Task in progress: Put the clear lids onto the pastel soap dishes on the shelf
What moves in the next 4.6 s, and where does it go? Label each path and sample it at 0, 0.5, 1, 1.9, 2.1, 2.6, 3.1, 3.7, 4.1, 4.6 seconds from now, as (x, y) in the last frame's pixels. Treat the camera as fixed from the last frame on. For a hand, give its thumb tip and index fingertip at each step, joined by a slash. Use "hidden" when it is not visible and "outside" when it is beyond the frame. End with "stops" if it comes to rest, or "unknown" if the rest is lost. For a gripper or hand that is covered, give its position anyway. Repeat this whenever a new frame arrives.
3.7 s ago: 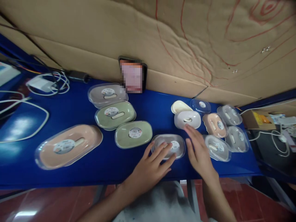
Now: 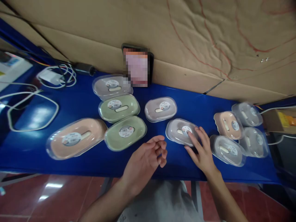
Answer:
gray soap dish: (160, 109) (160, 109) (160, 109) (160, 109) (160, 109) (160, 109) (160, 109) (160, 109) (165, 107) (181, 108)
gray soap dish: (182, 131) (182, 132) (179, 136) (178, 134) (184, 128) (179, 126) (177, 126) (177, 130) (177, 131) (178, 134)
gray soap dish: (228, 150) (228, 150) (228, 150) (230, 150) (225, 148) (207, 140) (213, 138) stops
clear lid with sticker: (229, 149) (229, 149) (229, 149) (231, 149) (226, 147) (208, 138) (213, 136) stops
clear lid with sticker: (184, 130) (184, 131) (180, 135) (179, 133) (184, 127) (180, 124) (178, 124) (184, 116) (205, 112) (205, 112)
clear lid with sticker: (162, 107) (162, 107) (162, 107) (162, 107) (162, 107) (162, 107) (162, 107) (162, 107) (166, 105) (186, 94)
left hand: (155, 144)/(161, 142) (165, 147)/(161, 152) (172, 152)/(176, 137) (171, 144)/(178, 133) (175, 144)/(184, 130) (144, 132)/(145, 114) (142, 129)/(142, 111) (156, 132)/(159, 115) (160, 118)/(163, 104) (174, 110)/(177, 103)
right hand: (186, 146)/(189, 134) (185, 146)/(189, 133) (183, 150)/(185, 139) (227, 147)/(233, 133) (221, 152)/(229, 140) (198, 137)/(199, 122) (183, 139)/(182, 122) (194, 129)/(190, 118) (181, 142)/(173, 132) (182, 138)/(174, 132)

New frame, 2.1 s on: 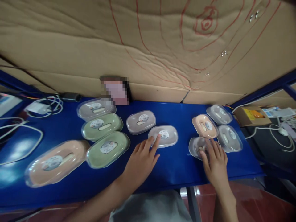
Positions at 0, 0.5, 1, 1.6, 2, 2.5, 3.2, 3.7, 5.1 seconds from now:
green soap dish: (108, 149) (108, 149) (108, 149) (108, 149) (108, 149) (108, 149) (109, 145) (119, 142) (87, 163)
green soap dish: (102, 126) (102, 126) (102, 126) (102, 126) (102, 126) (102, 126) (102, 126) (102, 126) (107, 132)
gray soap dish: (96, 109) (96, 109) (96, 109) (96, 109) (96, 109) (96, 109) (96, 109) (96, 109) (88, 107)
gray soap dish: (141, 122) (141, 122) (141, 122) (141, 122) (144, 120) (156, 118) (154, 116) (144, 119) (144, 119)
gray soap dish: (163, 136) (159, 134) (158, 135) (158, 139) (157, 139) (155, 141) (154, 150) stops
gray soap dish: (202, 148) (182, 142) (184, 139) stops
clear lid with sticker: (203, 147) (183, 141) (186, 137) stops
clear lid with sticker: (163, 134) (160, 132) (160, 133) (164, 124) (180, 118) stops
clear lid with sticker: (142, 120) (142, 120) (142, 120) (142, 120) (145, 117) (159, 107) stops
clear lid with sticker: (108, 147) hidden hidden hidden hidden hidden (112, 143) (130, 137) (132, 114)
left hand: (156, 152)/(161, 137) (125, 145)/(125, 128) (122, 143)/(121, 126) (136, 143)/(137, 128) (141, 130)/(142, 117) (150, 121)/(153, 114) (125, 154)/(123, 140) (118, 153)/(121, 140) (82, 109)/(82, 101)
right hand: (200, 152)/(205, 140) (177, 142)/(175, 127) (166, 147)/(162, 131) (172, 135)/(168, 126) (163, 150)/(153, 141) (162, 145)/(154, 141) (158, 123)/(152, 118) (144, 137)/(132, 131) (107, 140)/(109, 136)

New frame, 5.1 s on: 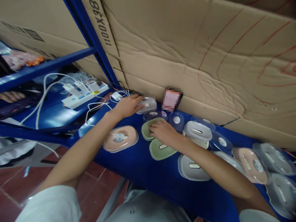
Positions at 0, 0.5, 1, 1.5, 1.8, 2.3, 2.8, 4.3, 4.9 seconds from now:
green soap dish: (163, 148) (163, 148) (167, 151) (183, 133) (195, 117) stops
peach soap dish: (121, 139) (121, 139) (121, 139) (127, 137) (125, 137) (127, 139) (130, 140) (136, 119) (136, 119)
cream soap dish base: hidden hidden hidden (171, 153) (171, 153) (172, 148) (175, 146) stops
clear lid with sticker: (119, 138) (119, 138) (119, 138) (126, 135) (124, 134) (127, 124) stops
left hand: (143, 105)/(144, 99) (145, 113)/(149, 105) (150, 111)/(149, 107) (137, 133)/(139, 123) (125, 142)/(126, 132) (133, 151)/(134, 142) (130, 150)/(135, 142) (156, 153)/(163, 147) (184, 178)/(191, 175)
right hand: (151, 135)/(151, 132) (152, 138)/(151, 133) (169, 163)/(161, 156) (186, 142)/(177, 135) (184, 141)/(176, 133) (169, 159)/(164, 153) (176, 124)/(169, 118) (189, 179)/(186, 160) (228, 173)/(224, 159)

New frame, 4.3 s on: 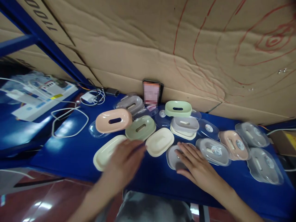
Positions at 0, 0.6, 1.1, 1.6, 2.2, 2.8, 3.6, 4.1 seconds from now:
gray soap dish: (214, 151) (212, 151) (211, 150) (196, 147) (190, 147) (183, 144) (168, 128) (168, 128)
peach soap dish: (234, 145) (234, 145) (234, 145) (234, 145) (232, 143) (230, 140) (227, 141) (227, 141)
gray soap dish: (265, 165) (265, 165) (265, 165) (265, 165) (265, 165) (265, 165) (258, 162) (206, 131)
cream soap dish base: hidden hidden hidden (184, 150) (190, 161) (180, 159) (178, 157) (176, 156)
clear lid with sticker: (215, 150) (215, 150) (217, 141) (210, 152) stops
clear lid with sticker: (237, 144) (237, 144) (237, 144) (237, 144) (233, 133) (229, 123) (229, 123) hidden
clear lid with sticker: (267, 163) (267, 163) (267, 163) (267, 163) (267, 163) (267, 163) (263, 161) (213, 117)
left hand: (140, 154)/(147, 146) (174, 171)/(180, 166) (175, 171)/(184, 169) (182, 175)/(191, 170) (184, 170)/(186, 162) (182, 166)/(181, 152) (184, 170)/(189, 166) (184, 170)/(187, 166)
right hand: (179, 171)/(174, 153) (214, 157)/(210, 145) (208, 162)/(206, 151) (197, 160)/(196, 156) unknown

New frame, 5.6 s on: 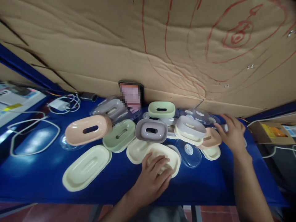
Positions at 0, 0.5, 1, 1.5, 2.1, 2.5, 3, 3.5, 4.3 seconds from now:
gray soap dish: hidden (174, 150) (171, 158) (170, 157) (188, 140) (191, 143) (174, 150) stops
gray soap dish: (230, 130) (223, 120) (195, 116) stops
cream soap dish base: (163, 160) (163, 161) (149, 160) (135, 186) (135, 159) (136, 169) (133, 184) (140, 186) (161, 168)
cream soap dish base: hidden hidden hidden (163, 172) (163, 172) (163, 172) (167, 167) (167, 161) (169, 163)
left hand: (169, 174)/(172, 171) (174, 182)/(174, 172) (147, 173)/(149, 171) (129, 205)/(133, 195) (130, 170)/(133, 159) (129, 183)/(135, 171) (132, 193)/(132, 179) (131, 201)/(132, 196) (159, 182)/(160, 178)
right hand: (216, 125)/(220, 117) (226, 131)/(223, 124) (172, 172)/(166, 158) (173, 170)/(169, 161) (191, 160)/(185, 154) (187, 163)/(182, 154) (169, 175)/(163, 166) (169, 173)/(163, 164) (172, 180)/(167, 168)

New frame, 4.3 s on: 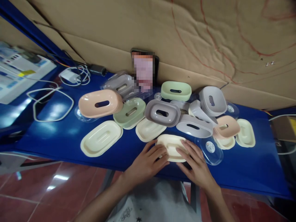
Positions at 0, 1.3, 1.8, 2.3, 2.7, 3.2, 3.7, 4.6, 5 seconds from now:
gray soap dish: (163, 113) (164, 110) (170, 150) (150, 160) (148, 160) (144, 158) (150, 164) (171, 168) (250, 178)
cream soap dish base: (170, 149) (144, 163) (142, 158) (150, 163) (147, 161) (144, 158) (150, 163) hidden hidden
cream soap dish base: (102, 138) (102, 138) (102, 138) (102, 138) (102, 138) (102, 138) (102, 138) (102, 138) (113, 149)
cream soap dish base: (178, 146) (166, 134) stops
clear lid with sticker: (210, 149) (210, 149) (210, 149) (210, 149) (210, 149) (210, 149) (211, 150) (173, 168) (252, 177)
left hand: (168, 161)/(169, 157) (137, 176)/(139, 175) (134, 170)/(136, 169) (136, 171)/(139, 162) (134, 170)/(136, 162) (132, 169)/(135, 161) (139, 173)/(144, 165) (146, 169)/(145, 153) (107, 166)/(109, 162)
right hand: (180, 161)/(176, 149) (170, 130)/(163, 126) (187, 157)/(182, 153) (161, 163)/(162, 145) (157, 174)/(145, 167) (158, 170)/(149, 160) (202, 157)/(212, 144) (177, 178)/(170, 171) (236, 179)/(261, 175)

